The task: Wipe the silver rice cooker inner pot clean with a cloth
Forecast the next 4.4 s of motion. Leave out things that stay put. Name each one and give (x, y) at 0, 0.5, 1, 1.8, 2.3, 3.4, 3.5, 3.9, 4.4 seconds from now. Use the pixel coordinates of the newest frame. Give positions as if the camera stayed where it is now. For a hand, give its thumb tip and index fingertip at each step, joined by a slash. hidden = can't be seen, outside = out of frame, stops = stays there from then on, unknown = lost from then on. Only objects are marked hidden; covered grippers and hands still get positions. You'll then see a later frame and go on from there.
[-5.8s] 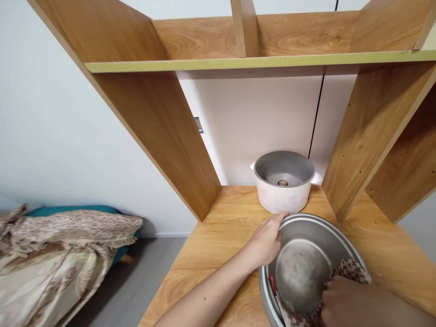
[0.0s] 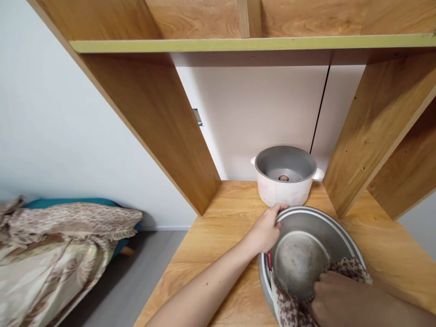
right hand: outside outside/(333, 326) outside outside outside outside (329, 326)/outside (333, 326)/outside outside

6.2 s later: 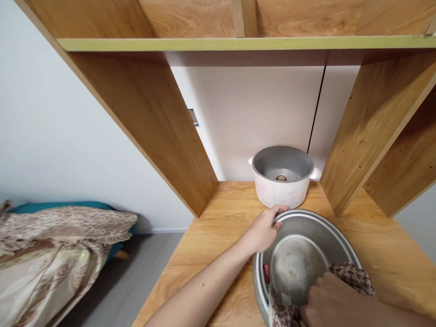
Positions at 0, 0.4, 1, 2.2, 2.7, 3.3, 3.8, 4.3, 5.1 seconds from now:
brown and white patterned cloth: (345, 277) (344, 276) (342, 279) (338, 261) (338, 279) stops
right hand: outside outside/(321, 326) outside (338, 321)/(346, 321) outside (305, 325)/(309, 323) unknown

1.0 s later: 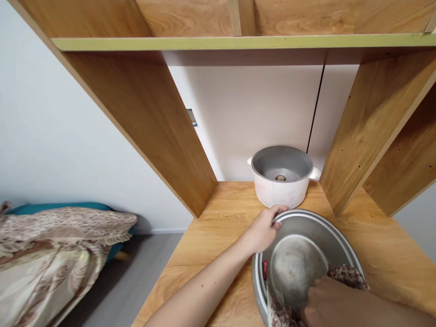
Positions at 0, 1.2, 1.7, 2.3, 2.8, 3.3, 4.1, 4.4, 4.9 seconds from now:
brown and white patterned cloth: (341, 279) (337, 261) (337, 279) stops
right hand: outside (337, 321)/(345, 321) outside (305, 325)/(309, 323) unknown

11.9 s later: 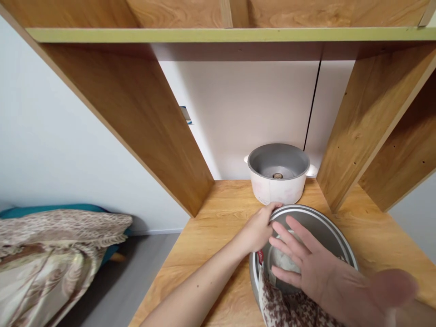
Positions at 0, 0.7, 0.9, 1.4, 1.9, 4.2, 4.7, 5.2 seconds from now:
brown and white patterned cloth: (296, 307) (296, 307) (296, 307) (330, 271) (331, 272) hidden (335, 270) (334, 272)
left hand: (276, 225)/(285, 207) (277, 224)/(284, 206) (277, 220)/(282, 204) (240, 183)/(288, 190) (228, 197)/(297, 202) (272, 228)/(289, 207) stops
right hand: (352, 270)/(282, 219) (402, 249)/(291, 219) (288, 310)/(271, 263) outside/(294, 317) outside unknown

